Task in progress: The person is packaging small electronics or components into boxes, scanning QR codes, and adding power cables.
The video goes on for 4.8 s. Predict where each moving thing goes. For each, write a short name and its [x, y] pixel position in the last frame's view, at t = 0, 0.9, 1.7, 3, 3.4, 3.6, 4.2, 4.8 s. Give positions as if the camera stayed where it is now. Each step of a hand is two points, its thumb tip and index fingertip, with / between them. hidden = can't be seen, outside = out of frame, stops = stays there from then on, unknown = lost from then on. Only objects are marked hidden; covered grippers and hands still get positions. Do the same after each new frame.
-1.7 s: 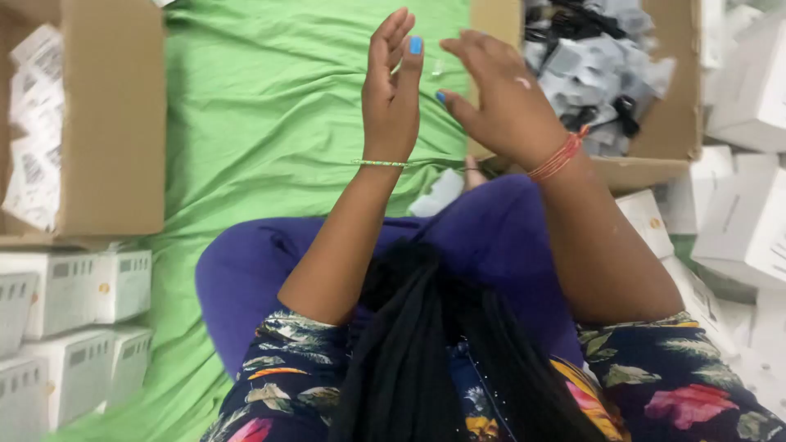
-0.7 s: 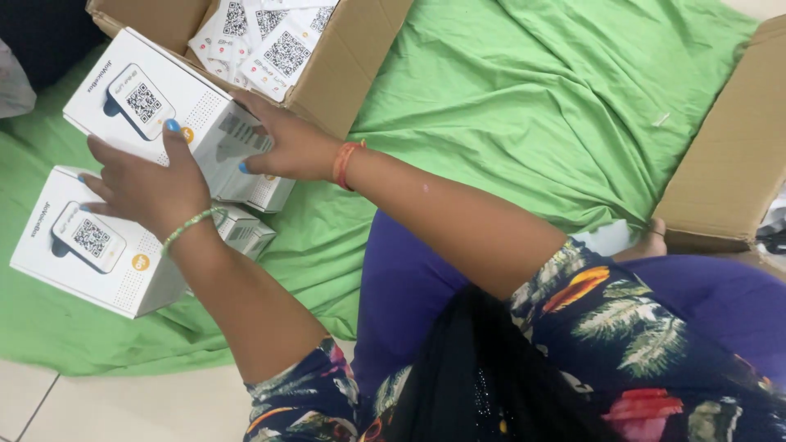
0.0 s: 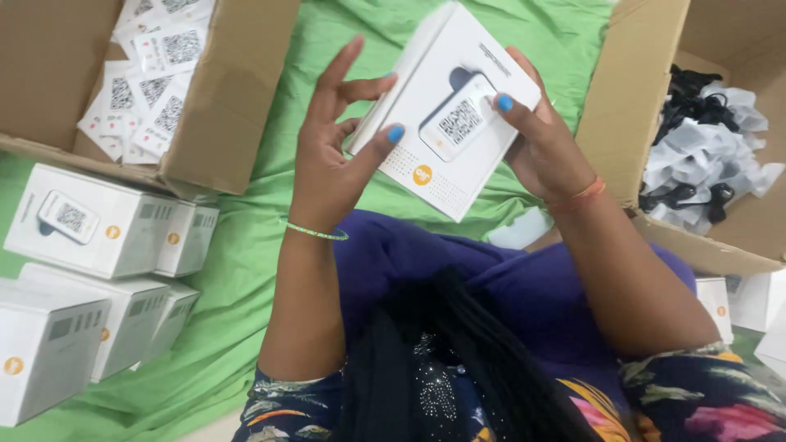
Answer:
white product box with QR picture: [447, 113] [438, 120] [441, 117] [461, 114] [452, 104] [454, 106] [451, 108] [461, 105]
left hand: [391, 126]/[334, 40] [436, 180]/[429, 121] [430, 178]/[426, 106] [450, 177]/[456, 149] [422, 128]/[417, 101] [435, 118]/[416, 93] [437, 100]/[425, 91] [457, 120]/[453, 98]
right hand: [509, 96]/[506, 46] [465, 128]/[452, 158] [466, 131]/[457, 154] [469, 137]/[464, 145] [466, 162]/[449, 138] [460, 171]/[443, 149] [460, 182]/[446, 145] [445, 144]/[445, 125]

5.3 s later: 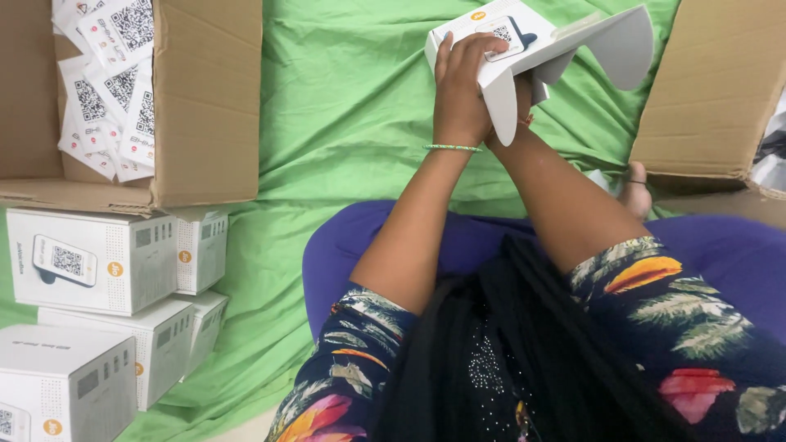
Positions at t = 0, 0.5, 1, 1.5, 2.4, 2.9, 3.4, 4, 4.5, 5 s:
white product box with QR picture: [510, 55] [513, 58] [543, 70] [547, 61] [491, 66] [532, 56] [521, 67] [524, 62] [519, 68] [503, 68]
black cable with wrapped adapter: hidden [521, 115] [700, 3] outside hidden hidden hidden hidden hidden hidden
left hand: [504, 75]/[502, 46] [498, 81]/[496, 45] [491, 92]/[528, 68] outside [462, 141]/[457, 67] [474, 60]/[464, 38] [464, 70]/[460, 51] [463, 69]/[455, 51] [464, 79]/[456, 55] [468, 84]/[475, 47]
right hand: [469, 77]/[476, 46] [536, 131]/[523, 96] [698, 21]/outside outside [522, 139]/[518, 57] [583, 37]/[563, 13] [577, 55]/[571, 29] [580, 39]/[572, 73] [568, 56]/[571, 70] [515, 135]/[524, 49]

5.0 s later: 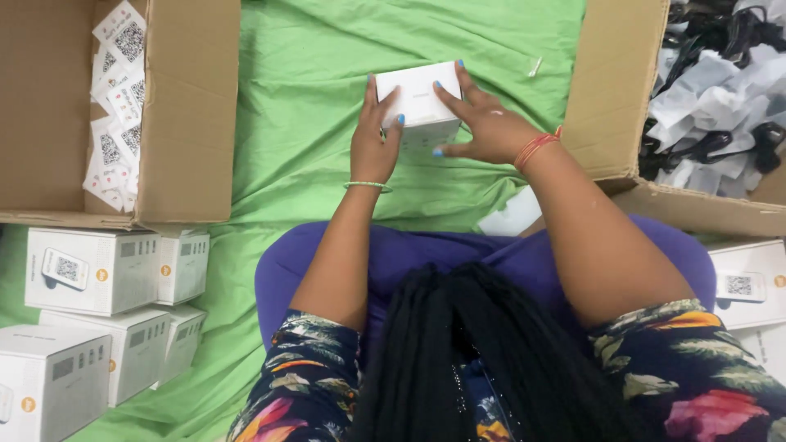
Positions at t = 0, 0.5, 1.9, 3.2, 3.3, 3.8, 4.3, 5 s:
white product box with QR picture: [418, 103] [435, 82] outside hidden hidden hidden hidden hidden
white product box with QR picture: [92, 270] [92, 270] [92, 270] [92, 270] [92, 270] [146, 227] [154, 169] [495, 70]
left hand: [400, 118]/[399, 88] [358, 95]/[388, 97] outside [253, 150]/[220, 134] [225, 190]/[173, 184] [118, 188]/[95, 218] [106, 132]/[115, 176] [423, 108]/[423, 114]
right hand: [441, 156]/[434, 85] [506, 43]/[492, 68] outside [278, 177]/[245, 139] [247, 205]/[210, 172] [236, 252]/[217, 213] [262, 214]/[254, 170] [496, 109]/[477, 61]

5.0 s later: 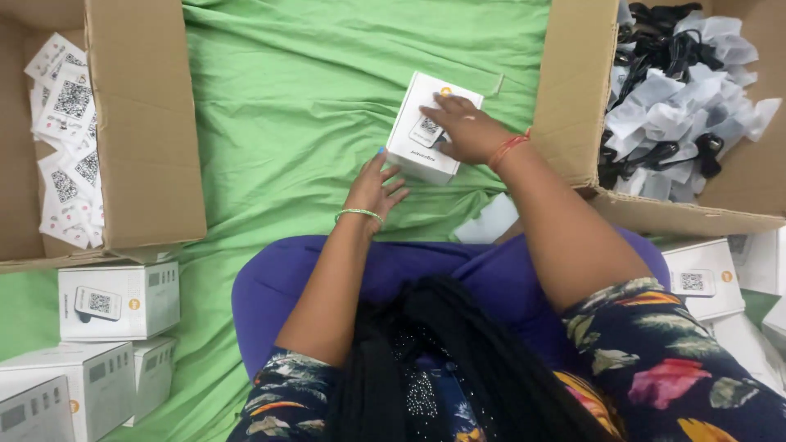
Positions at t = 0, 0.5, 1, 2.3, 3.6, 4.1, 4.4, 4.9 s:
left hand: [375, 149]/[377, 151] [382, 139]/[396, 142] [388, 137]/[391, 139] [413, 153]/[388, 119] [399, 125]/[396, 107] [401, 148]/[401, 117] [403, 150]/[401, 119] [400, 151]/[402, 123]
right hand: [442, 149]/[423, 107] [434, 176]/[405, 127] [438, 145]/[414, 118] [463, 139]/[432, 124] [431, 230]/[421, 178] [437, 173]/[422, 148] [407, 155]/[409, 130] [412, 134]/[416, 113]

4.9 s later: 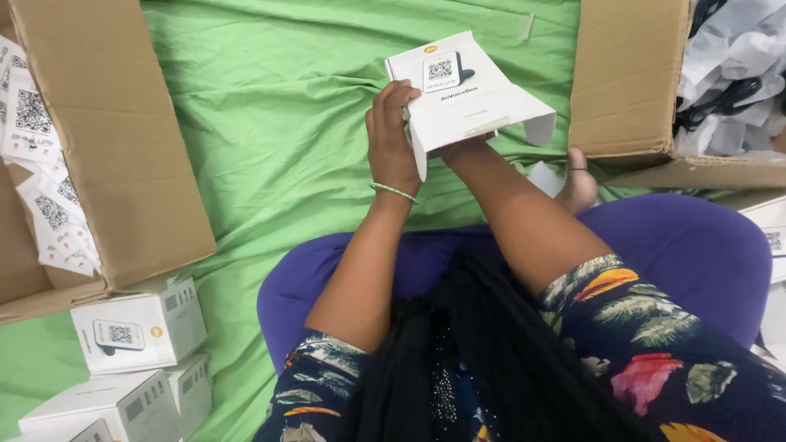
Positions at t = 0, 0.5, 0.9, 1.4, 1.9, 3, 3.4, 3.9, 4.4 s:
white product box with QR picture: [457, 96] [455, 92] [453, 94] [531, 129] [531, 129] [483, 147] [486, 127] [490, 113] [490, 114]
black cable with wrapped adapter: hidden hidden hidden [686, 71] outside hidden hidden hidden hidden
left hand: [413, 122]/[413, 89] [422, 120]/[416, 88] [421, 123]/[414, 90] [423, 166]/[474, 123] outside [452, 156]/[424, 101] [465, 159]/[420, 114] [467, 150]/[425, 88] [472, 147]/[426, 90]
right hand: [421, 96]/[422, 70] [468, 98]/[448, 79] [437, 128]/[429, 119] [712, 43]/[678, 27] outside [524, 133]/[520, 53] [527, 131]/[521, 88] [567, 87]/[544, 82] [480, 158]/[467, 150]

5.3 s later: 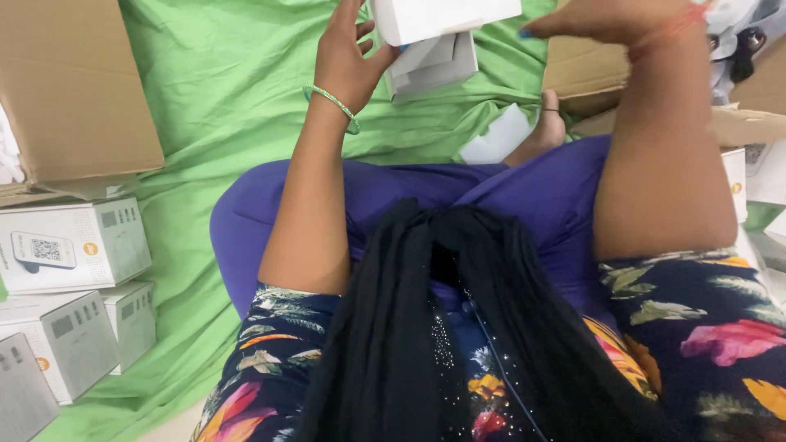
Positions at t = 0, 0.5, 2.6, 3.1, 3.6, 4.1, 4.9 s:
white product box with QR picture: [436, 39] [434, 42] [418, 22] [411, 16] [394, 33] outside outside
left hand: [399, 48]/outside [388, 44]/outside [371, 15]/[363, 4] [375, 30]/[352, 8] [353, 32]/[342, 45] [372, 18]/outside outside
right hand: [519, 38]/[537, 18] [479, 36]/[478, 19] [486, 3]/[479, 4] [443, 19]/outside [434, 32]/[445, 12] outside outside

